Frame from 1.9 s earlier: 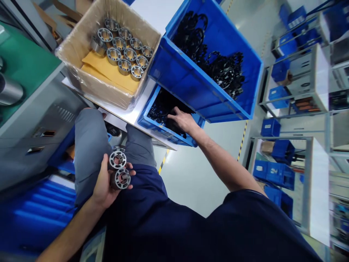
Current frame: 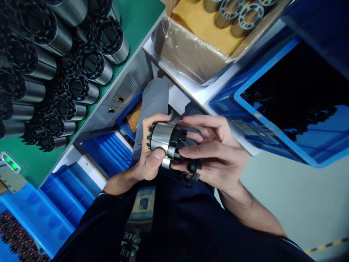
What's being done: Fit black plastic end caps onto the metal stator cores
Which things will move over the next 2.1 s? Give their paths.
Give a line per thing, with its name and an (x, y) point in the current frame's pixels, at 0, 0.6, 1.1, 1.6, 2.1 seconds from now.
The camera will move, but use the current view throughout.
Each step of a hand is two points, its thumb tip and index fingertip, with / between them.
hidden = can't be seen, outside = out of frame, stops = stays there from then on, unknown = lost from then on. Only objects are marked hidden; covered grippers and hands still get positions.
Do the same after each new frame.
pair of metal stator cores: hidden hidden (167, 140) (158, 133) (154, 131)
black plastic end cap: (178, 142) (185, 143) (180, 136) (168, 124) (163, 121)
black plastic end cap: (191, 171) (197, 170) (202, 162) (197, 145) (175, 151)
right hand: (172, 162)/(178, 152) (178, 160)/(185, 157) (179, 151)/(180, 140) (189, 143)/(191, 141) (181, 145)/(177, 140)

